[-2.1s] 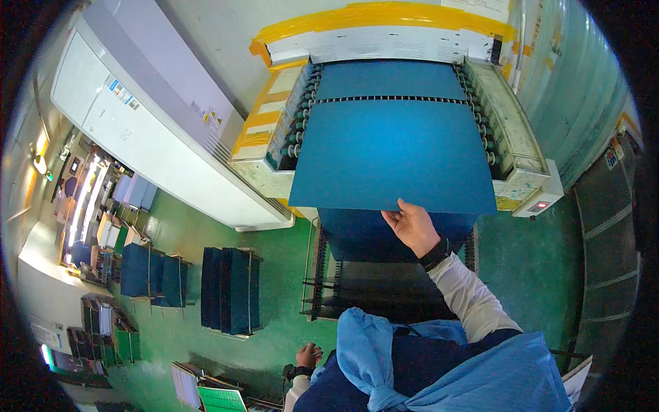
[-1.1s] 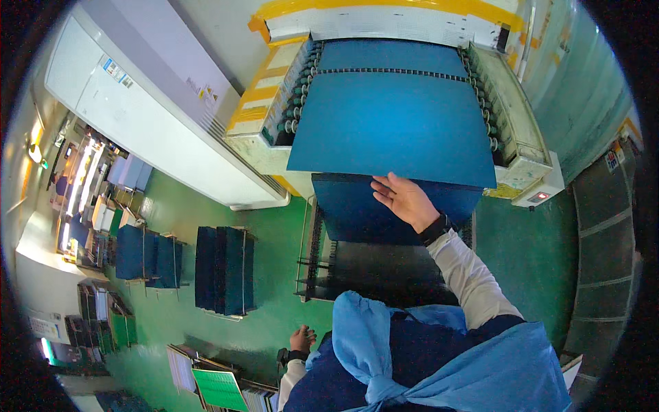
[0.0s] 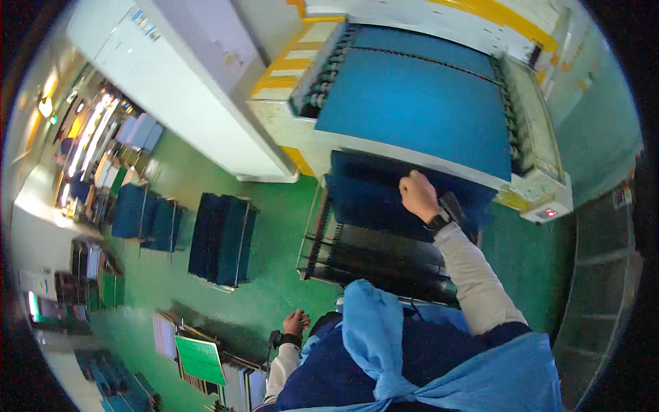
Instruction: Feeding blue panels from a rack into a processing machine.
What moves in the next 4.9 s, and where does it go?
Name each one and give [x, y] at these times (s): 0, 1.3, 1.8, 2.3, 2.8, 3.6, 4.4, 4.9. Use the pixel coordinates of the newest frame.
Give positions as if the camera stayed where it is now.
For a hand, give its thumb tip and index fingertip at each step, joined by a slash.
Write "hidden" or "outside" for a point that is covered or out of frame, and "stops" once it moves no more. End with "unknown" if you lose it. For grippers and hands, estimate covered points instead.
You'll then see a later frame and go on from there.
blue panel: [396, 209] [377, 235] [378, 231] [377, 230] [378, 228] [386, 226] stops
left hand: [300, 309]/[304, 312] [283, 343]/[286, 326] [275, 368]/[271, 336] [278, 367]/[281, 335] [280, 364]/[283, 335] [273, 369]/[280, 339] stops
right hand: [407, 188]/[407, 190] [412, 228]/[416, 216] [415, 230]/[420, 215] [409, 229]/[415, 214] stops

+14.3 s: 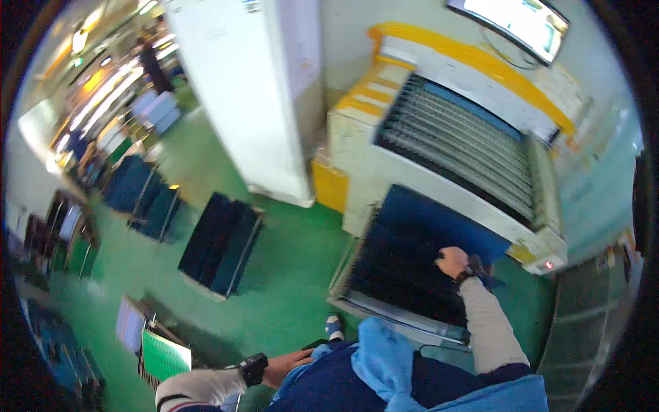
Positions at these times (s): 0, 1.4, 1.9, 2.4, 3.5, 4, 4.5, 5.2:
blue panel: [420, 255] [483, 143] [479, 135] [479, 132] stops
blue panel: hidden [431, 233] [431, 233] [431, 233] [433, 238] [433, 237] [423, 249] [420, 255]
left hand: [306, 384]/[321, 360] [323, 362]/[327, 345] [326, 356]/[328, 344] [317, 360]/[313, 352] [338, 382]/[350, 350] [332, 383]/[342, 357] [338, 386]/[351, 356] [340, 385]/[359, 352]
right hand: [437, 262]/[442, 253] [492, 172]/[492, 172] [487, 164]/[483, 167] [477, 169]/[485, 161] [446, 224]/[447, 217] [446, 222]/[448, 217] [435, 249]/[439, 245] [433, 253]/[438, 249]

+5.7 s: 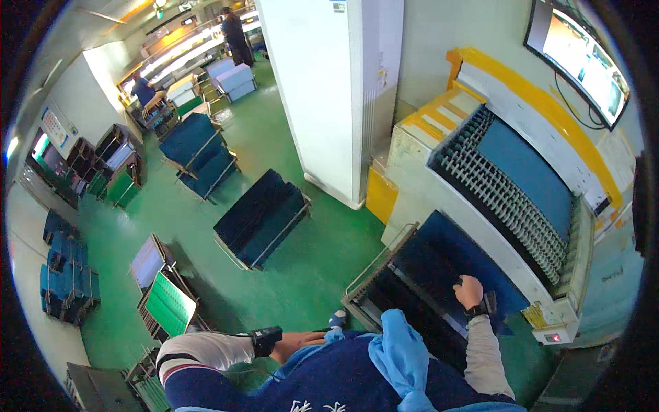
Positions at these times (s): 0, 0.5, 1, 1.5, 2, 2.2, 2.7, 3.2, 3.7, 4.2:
blue panel: [443, 278] [462, 277] [555, 238] [511, 230] [505, 227] [508, 224] [510, 221] [510, 220] [511, 217] [512, 212]
left hand: [302, 372]/[334, 344] [300, 367]/[331, 343] [306, 350]/[331, 336] [305, 352]/[325, 337] [310, 351]/[327, 336] [313, 351]/[329, 336] [316, 350]/[330, 336] [317, 349]/[331, 336] [321, 347]/[333, 336] [322, 350]/[334, 339]
right hand: [456, 286]/[461, 279] [473, 290]/[480, 282] [580, 296]/[584, 289] [516, 286]/[516, 284] [503, 269]/[498, 268] [505, 265]/[501, 264] [509, 260]/[505, 259] [510, 259]/[506, 257] stops

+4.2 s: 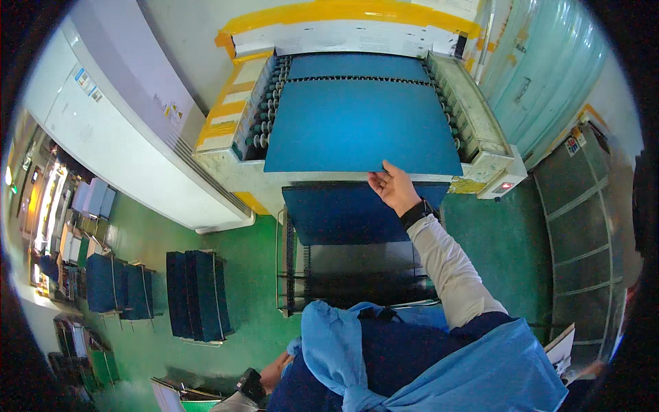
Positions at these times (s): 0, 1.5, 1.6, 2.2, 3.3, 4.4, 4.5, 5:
blue panel: [362, 124] [349, 103] stops
blue panel: [356, 213] [357, 213] [356, 213] [356, 223] stops
left hand: [299, 369]/[301, 352] [296, 379]/[298, 360] [296, 380]/[299, 360] [302, 389]/[303, 360] stops
right hand: [385, 163]/[381, 167] [373, 196]/[368, 187] [373, 196]/[368, 187] [370, 222]/[372, 217] [376, 222]/[376, 212] stops

